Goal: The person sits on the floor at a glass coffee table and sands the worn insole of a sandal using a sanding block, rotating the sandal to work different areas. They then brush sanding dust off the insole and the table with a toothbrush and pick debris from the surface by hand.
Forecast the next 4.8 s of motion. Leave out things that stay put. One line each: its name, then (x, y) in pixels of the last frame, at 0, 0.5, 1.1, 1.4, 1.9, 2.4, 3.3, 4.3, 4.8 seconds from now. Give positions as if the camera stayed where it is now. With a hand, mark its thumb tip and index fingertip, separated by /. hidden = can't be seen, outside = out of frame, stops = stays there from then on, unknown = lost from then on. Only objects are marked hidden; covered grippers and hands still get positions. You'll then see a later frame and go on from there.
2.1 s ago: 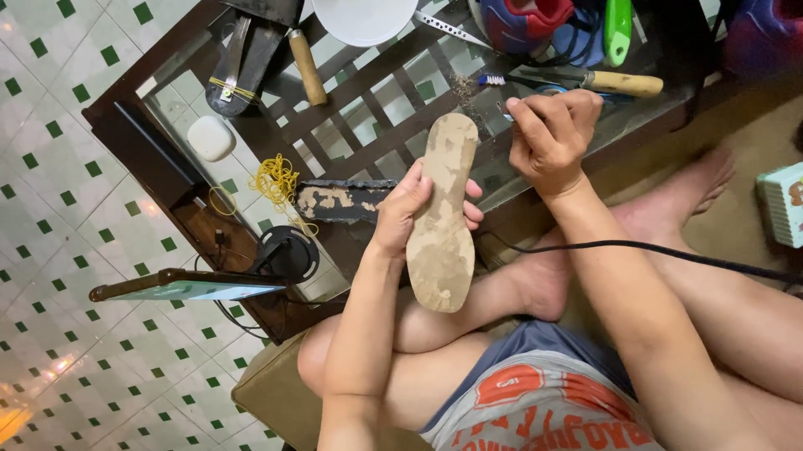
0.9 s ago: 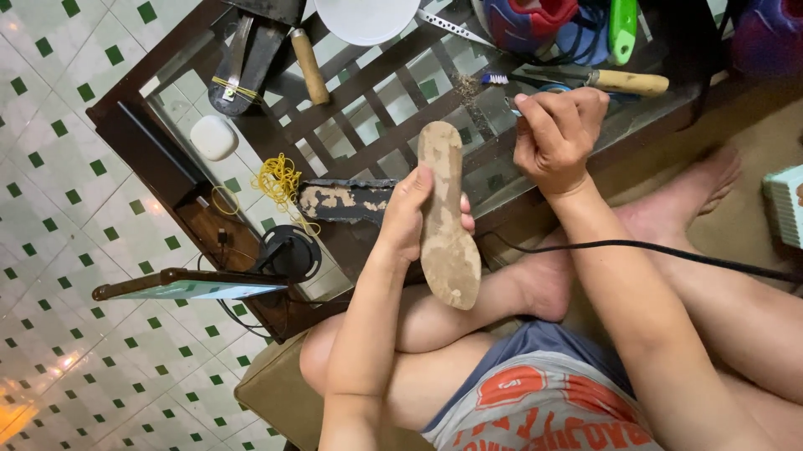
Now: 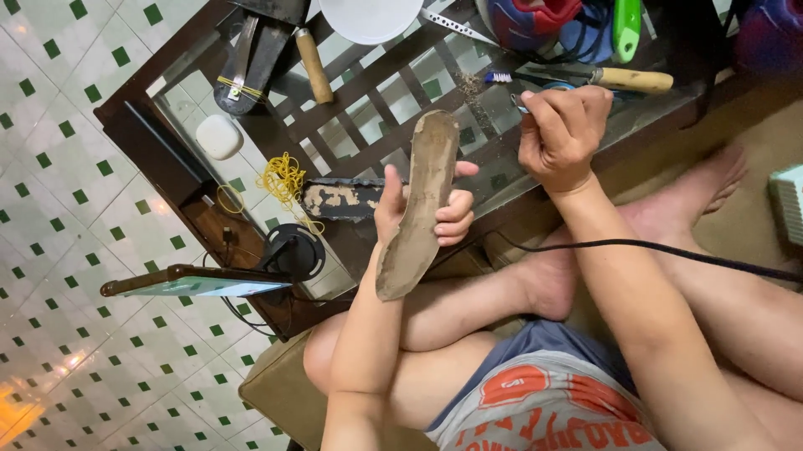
tan worn insole: (423, 207) (437, 204) (438, 214) (439, 212) (449, 223) (429, 220) (418, 223) (426, 221) (426, 215)
dark red sandpaper strip: (521, 105) (448, 230) hidden hidden hidden hidden hidden hidden (462, 106)
left hand: (386, 165)/(472, 164) (400, 160)/(453, 134) (406, 159)/(462, 148) (408, 162)/(460, 147) (417, 169)/(475, 176) (409, 178)/(454, 163) (411, 183)/(449, 200) (419, 176)/(461, 187) (413, 179)/(458, 181)
right hand: (530, 103)/(518, 93) (456, 212)/(448, 211) (457, 217)/(462, 200) (452, 221)/(457, 205) (460, 175)/(456, 172) (643, 146)/(619, 131) (450, 183)/(452, 182) (449, 162)/(438, 158) (476, 98)/(463, 92)

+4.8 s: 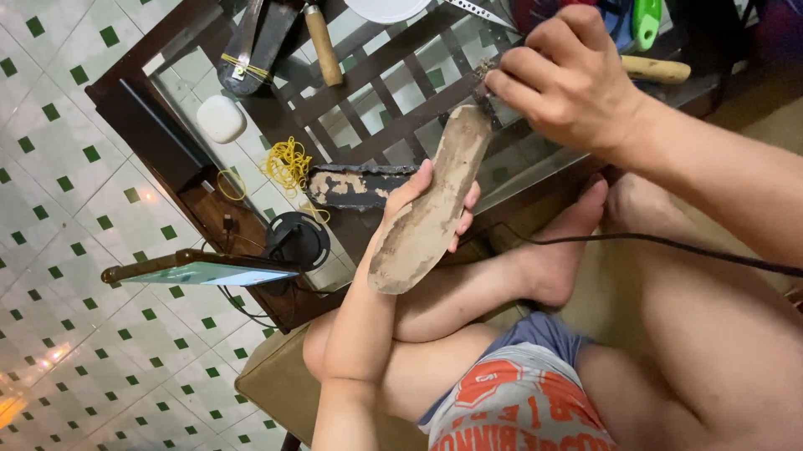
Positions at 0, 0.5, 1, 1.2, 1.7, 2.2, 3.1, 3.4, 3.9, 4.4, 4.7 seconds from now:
tan worn insole: (437, 203) (438, 204) (441, 200) (444, 206) (445, 207) (444, 207) (443, 211) (439, 210) (444, 212) (457, 218) (457, 216)
dark red sandpaper strip: (483, 89) (489, 106) (495, 124) (497, 131) (493, 136) (489, 142) hidden hidden hidden hidden (470, 154)
left hand: (425, 165)/(471, 168) (430, 167)/(474, 177) (428, 163)/(471, 165) (433, 166)/(473, 171) (435, 169)/(476, 182) (437, 172)/(474, 178) (436, 171)/(477, 159) (430, 167)/(477, 166) (441, 197)/(474, 161) (462, 211)/(468, 146) (466, 206)/(466, 138)
right hand: (498, 82)/(485, 74) (476, 107)/(470, 102) (520, 74)/(511, 72) (479, 174)/(482, 170) (493, 134)/(486, 138) (478, 164)/(475, 163) (457, 171)/(472, 139) (468, 167)/(474, 150) (478, 129)/(476, 124) (473, 154)/(470, 149) (476, 139)/(476, 131)

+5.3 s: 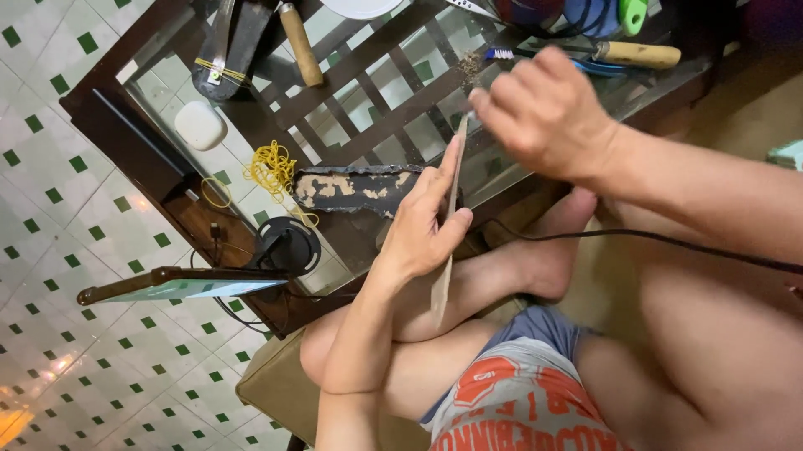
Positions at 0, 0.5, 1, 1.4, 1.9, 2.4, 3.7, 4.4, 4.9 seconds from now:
tan worn insole: (450, 219) (453, 186) (457, 170) (452, 183) (451, 181) (453, 185) (471, 197) (504, 195) (471, 190)
dark red sandpaper strip: (463, 163) (471, 168) (506, 136) (483, 150) (453, 169) (505, 73) (516, 147) (531, 100) (560, 84)
left hand: (459, 213)/(453, 140) (466, 200)/(416, 134) (408, 182)/(470, 160) (390, 182)/(466, 170) (390, 186)/(466, 178) (393, 199)/(465, 167) (482, 220)/(448, 149) (496, 205)/(493, 165) (461, 197)/(458, 168)
right hand: (481, 103)/(473, 96) (476, 169)/(464, 164) (505, 119)/(499, 116) (468, 175)/(469, 162) (463, 147)/(456, 143) (519, 65)/(511, 58) (496, 125)/(499, 134) (524, 86)/(523, 89) (548, 64)/(541, 74)

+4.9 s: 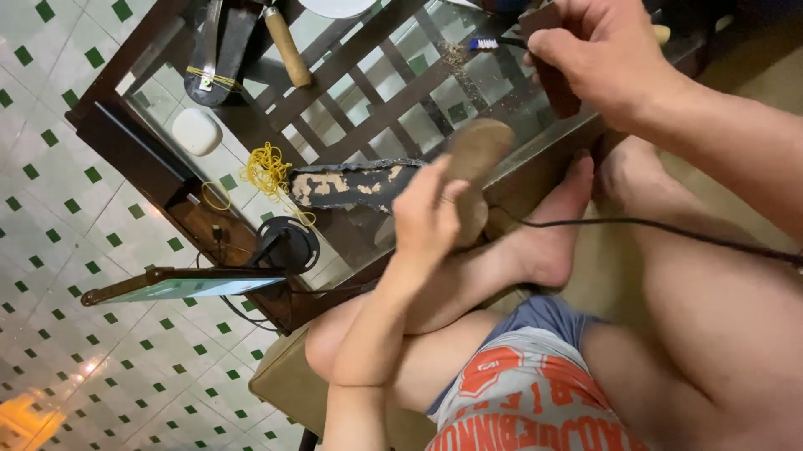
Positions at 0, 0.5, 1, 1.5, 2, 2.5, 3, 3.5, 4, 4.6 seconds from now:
tan worn insole: (467, 179) (418, 195) (437, 206) (437, 199) (439, 195) (445, 199) (440, 210) (442, 208) (440, 209) (435, 209)
left hand: (458, 187)/(452, 157) (407, 176)/(449, 165) (423, 174)/(451, 148) (420, 162)/(447, 136) (416, 161)/(452, 151) (422, 146)/(469, 146) (427, 164)/(467, 163) (431, 169)/(468, 148) (432, 172)/(462, 140) (426, 170)/(453, 134)
right hand: (538, 45)/(531, 56) (488, 117)/(463, 118) (450, 208)/(456, 186) (448, 166)/(465, 141) (435, 236)/(437, 202) (449, 238)/(435, 190) (450, 138)/(446, 135) (467, 91)/(462, 87) (464, 104)/(461, 96) (466, 95)/(478, 100)

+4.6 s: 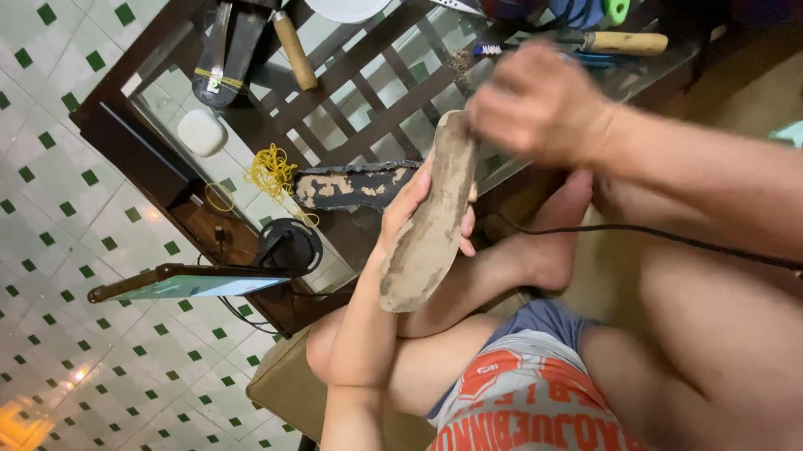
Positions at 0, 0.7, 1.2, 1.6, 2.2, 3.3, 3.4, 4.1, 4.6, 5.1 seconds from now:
tan worn insole: (437, 213) (427, 210) (430, 206) (432, 205) (430, 201) (432, 204) (432, 208) (434, 213) (384, 194) (379, 199)
dark red sandpaper strip: hidden hidden (479, 129) (475, 144) (470, 161) hidden hidden (482, 119) (517, 125) (536, 119)
blue and white toothbrush: (542, 53) (542, 53) (542, 53) (542, 53) (542, 53) (542, 53) (542, 53) (542, 53) (542, 53) (558, 47)
left hand: (428, 175)/(454, 139) (417, 170)/(449, 141) (419, 165)/(442, 135) (422, 162)/(441, 128) (422, 157)/(432, 120) (417, 165)/(430, 130) (418, 163)/(433, 129) (428, 172)/(458, 145) (356, 162)/(390, 144) (346, 164)/(369, 147)
right hand: (469, 102)/(480, 106) (470, 136)/(477, 134) (462, 171)/(469, 169) (462, 146)/(469, 136) (451, 215)/(451, 204) (456, 159)/(467, 144) (456, 164)/(467, 147) (456, 146)/(457, 148) (541, 124)/(525, 113) (569, 46)/(578, 36)

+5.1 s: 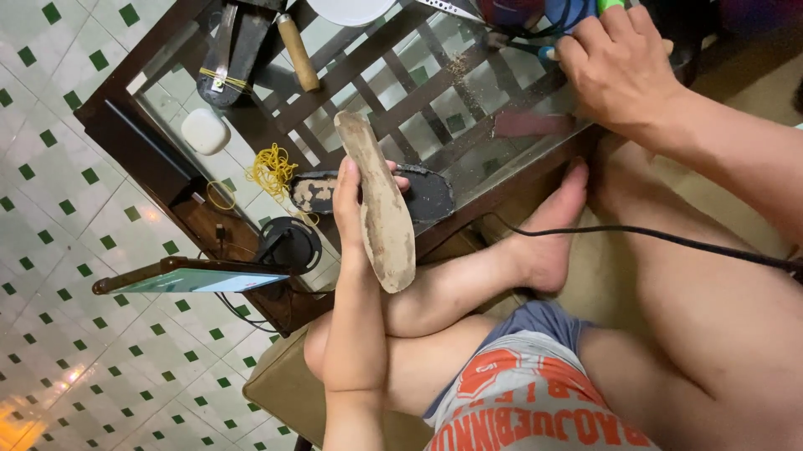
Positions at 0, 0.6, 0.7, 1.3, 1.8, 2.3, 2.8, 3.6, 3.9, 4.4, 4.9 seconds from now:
tan worn insole: (379, 202) (382, 201) (381, 201) (372, 210) (390, 209) (362, 209) stops
dark red sandpaper strip: (533, 124) (533, 124) (533, 124) (524, 122) (414, 159) (372, 158) stops
blue and white toothbrush: (552, 53) (553, 64) (554, 77) (543, 115) (501, 95) (537, 151) (518, 94) (565, 133) (530, 65) (565, 76) (551, 73)
awl with pale wooden handle: (666, 46) (666, 46) (666, 46) (666, 46) (666, 46) (666, 46) (628, 42) (624, 42) (639, 2) (667, 12) (667, 12)
left hand: (347, 167)/(369, 151) (352, 167)/(370, 147) (351, 168)/(370, 148) (378, 183)/(384, 150) (412, 196)/(409, 144) (361, 181)/(359, 144) stops
right hand: (563, 53)/(571, 44) (567, 63)/(584, 56) (570, 79)/(583, 69) (542, 137)/(557, 117) (505, 105)/(503, 117) (565, 153)/(562, 143) (544, 96)/(543, 88) (617, 119)/(586, 116) (574, 63)/(553, 55) (619, 75)/(589, 67) (602, 70)/(577, 63)

